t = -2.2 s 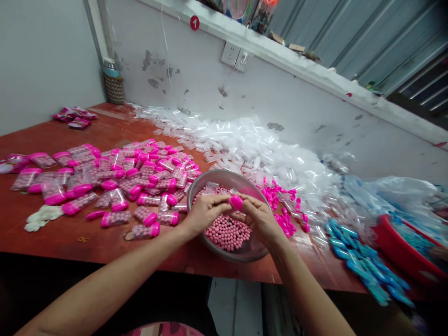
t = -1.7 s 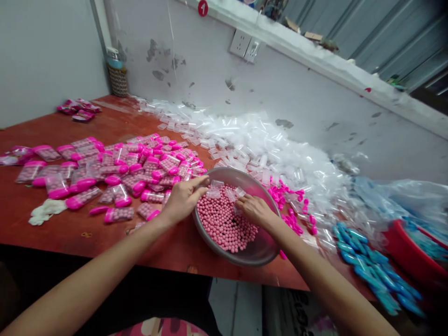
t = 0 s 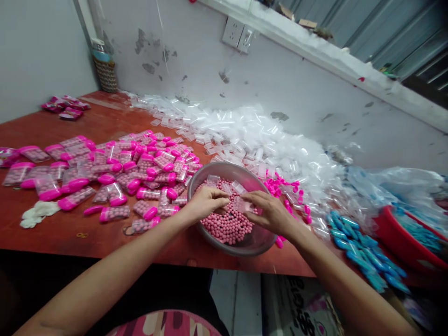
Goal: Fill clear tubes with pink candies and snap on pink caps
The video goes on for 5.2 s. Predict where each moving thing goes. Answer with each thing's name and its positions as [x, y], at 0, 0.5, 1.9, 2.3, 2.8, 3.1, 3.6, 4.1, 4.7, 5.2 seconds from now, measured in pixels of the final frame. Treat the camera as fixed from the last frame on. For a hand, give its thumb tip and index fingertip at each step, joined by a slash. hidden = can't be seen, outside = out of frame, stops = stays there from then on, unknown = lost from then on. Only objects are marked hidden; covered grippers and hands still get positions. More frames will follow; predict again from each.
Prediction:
clear plastic tube: [242, 205] [258, 306] hidden hidden hidden hidden hidden hidden hidden hidden
clear plastic tube: hidden [239, 195] [227, 188] [225, 200] [234, 209] [232, 207] [219, 210] [232, 197] [244, 205] [248, 208]
left hand: [233, 202]/[234, 201] [239, 211]/[237, 206] [211, 193]/[215, 185] [227, 195]/[229, 189] [227, 197]/[228, 193] [226, 197]/[229, 194] [217, 190]/[221, 184] [230, 203]/[239, 197] [244, 206]/[243, 199] [248, 212]/[245, 206]
right hand: [246, 213]/[241, 198] [259, 311]/[260, 311] [227, 195]/[227, 184] [227, 210]/[223, 187] [239, 213]/[232, 202] [235, 211]/[234, 213] [216, 215]/[210, 207] [234, 207]/[234, 193] [287, 209]/[284, 197] [277, 235]/[280, 233]

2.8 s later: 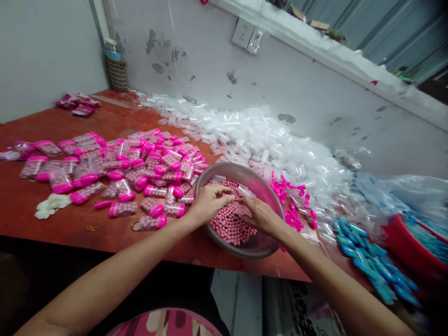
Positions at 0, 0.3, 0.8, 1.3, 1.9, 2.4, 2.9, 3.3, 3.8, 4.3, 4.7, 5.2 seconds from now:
clear plastic tube: [240, 209] [237, 207] [225, 209] [241, 197] [252, 205] [256, 208] [257, 212] [257, 211] [241, 209] [242, 204] [246, 214] [236, 218]
pink cap: hidden hidden hidden hidden hidden hidden hidden [282, 215] [248, 209] [251, 204] [255, 215] [245, 217]
left hand: [234, 197]/[235, 193] [234, 197]/[236, 194] [225, 189]/[229, 183] [237, 203]/[246, 197] [251, 206]/[250, 199] [255, 213]/[252, 206] [254, 213]/[253, 210] [254, 214]/[256, 214] [246, 212]/[253, 212] [244, 206]/[250, 202] [250, 215]/[256, 207] [242, 215]/[251, 206]
right hand: [244, 214]/[238, 202] [240, 211]/[238, 213] [222, 215]/[215, 206] [242, 207]/[241, 193] [295, 211]/[292, 200] [281, 238]/[285, 236] [301, 234]/[299, 227] [294, 224]/[289, 213] [253, 216]/[244, 201] [260, 217]/[253, 198] [266, 212]/[254, 204] [248, 212]/[240, 204]

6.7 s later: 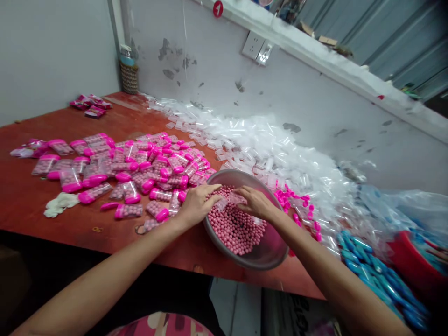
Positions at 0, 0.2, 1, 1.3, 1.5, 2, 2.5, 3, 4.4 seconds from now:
clear plastic tube: [234, 197] [248, 203] [245, 213] [245, 212] [245, 212] [244, 210] [258, 220] [265, 220] [261, 222]
left hand: [220, 196]/[223, 185] [234, 208]/[238, 194] [244, 215]/[244, 215] [240, 207]/[244, 205] [237, 204]/[242, 200] [239, 208]/[241, 192] [259, 224]/[262, 220] [272, 222]/[269, 217] [270, 229]/[267, 222]
right hand: [237, 203]/[232, 192] [248, 212]/[245, 201] [252, 219]/[246, 214] [244, 219]/[239, 217] [233, 217]/[228, 215] [243, 221]/[239, 210] [268, 229]/[264, 218] [299, 232]/[296, 222] [300, 264]/[296, 262]

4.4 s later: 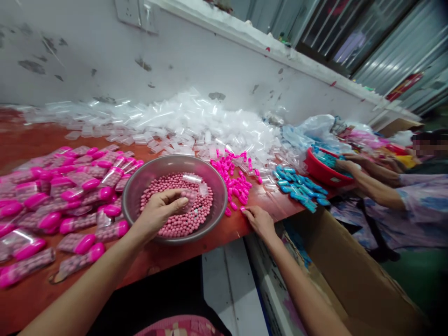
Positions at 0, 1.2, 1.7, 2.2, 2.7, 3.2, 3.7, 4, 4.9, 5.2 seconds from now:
clear plastic tube: [187, 197] [167, 208] [170, 208] [163, 193] hidden hidden hidden hidden hidden hidden
pink cap: [244, 210] [175, 203] [180, 204] [171, 186] hidden hidden hidden hidden hidden hidden
clear plastic tube: [203, 189] hidden hidden hidden [201, 190] [192, 196] [178, 201] [167, 204] [184, 196] [175, 194]
left hand: [189, 200]/[193, 194] [173, 208]/[182, 204] [175, 210]/[185, 200] [160, 192]/[169, 180] [149, 191]/[155, 181] [152, 192]/[157, 184] [151, 193]/[157, 185] [148, 191]/[154, 180] [177, 203]/[183, 199] [175, 197]/[179, 191]
right hand: [246, 210]/[246, 210] [183, 211]/[174, 199] [186, 198]/[180, 194] [179, 184]/[173, 180] [200, 193]/[198, 195] [191, 197]/[191, 196] [174, 214]/[168, 211] [166, 210]/[160, 203] [191, 199]/[189, 193] [228, 185]/[226, 181]

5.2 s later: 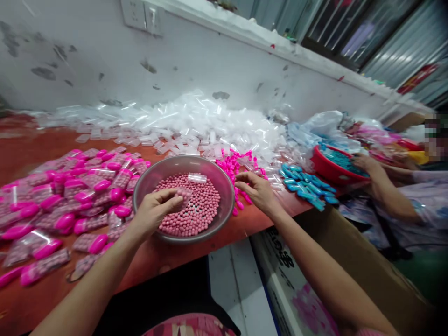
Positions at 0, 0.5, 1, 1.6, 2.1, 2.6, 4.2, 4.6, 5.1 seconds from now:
clear plastic tube: [183, 195] [186, 196] [191, 201] [179, 212] [177, 207] [168, 198] hidden hidden hidden
pink cap: hidden hidden [226, 194] [186, 209] [192, 203] [187, 193] hidden hidden hidden
clear plastic tube: hidden hidden hidden hidden hidden hidden [169, 201] [177, 199] [181, 200]
left hand: [184, 198]/[187, 192] [187, 201]/[187, 194] [192, 205]/[198, 200] [183, 211]/[190, 215] [179, 204]/[187, 195] [175, 198]/[182, 189] [120, 169]/[112, 152] [149, 190]/[154, 180] [152, 193]/[159, 185]
right hand: [235, 185]/[233, 181] [240, 209]/[240, 207] [232, 196]/[230, 188] [192, 213]/[183, 208] [205, 199]/[200, 192] [208, 200]/[204, 190] [169, 207]/[162, 200] [179, 205]/[174, 198] [183, 203]/[182, 204]

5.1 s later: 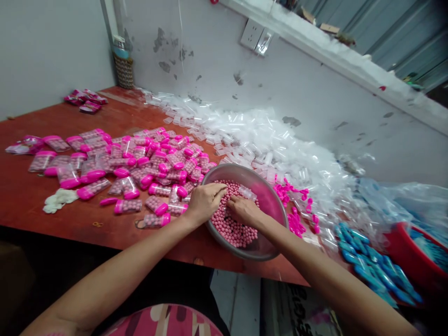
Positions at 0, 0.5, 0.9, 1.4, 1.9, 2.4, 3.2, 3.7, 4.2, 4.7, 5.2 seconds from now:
clear plastic tube: [230, 205] [237, 200] [250, 203] [249, 201] [252, 202] [250, 205] [247, 209] [242, 217] [243, 209] [241, 216] hidden
pink cap: hidden hidden hidden hidden hidden hidden [257, 206] [249, 218] [259, 213] [252, 217] hidden
left hand: [225, 191]/[230, 186] [234, 197]/[239, 192] [252, 210]/[254, 211] [251, 205]/[249, 199] [255, 209]/[252, 204] [254, 210]/[252, 205] [252, 213]/[257, 213] [247, 218]/[249, 223] [251, 213]/[256, 206] [249, 218]/[257, 210] [222, 168]/[220, 150]
right hand: [232, 209]/[229, 209] [238, 209]/[234, 198] [259, 212]/[254, 198] [276, 224]/[276, 211] [295, 241]/[296, 237] [301, 243]/[300, 237] [257, 212]/[253, 201] [249, 223]/[243, 215] [275, 219]/[265, 208] [255, 212]/[247, 205] [250, 197]/[248, 193]

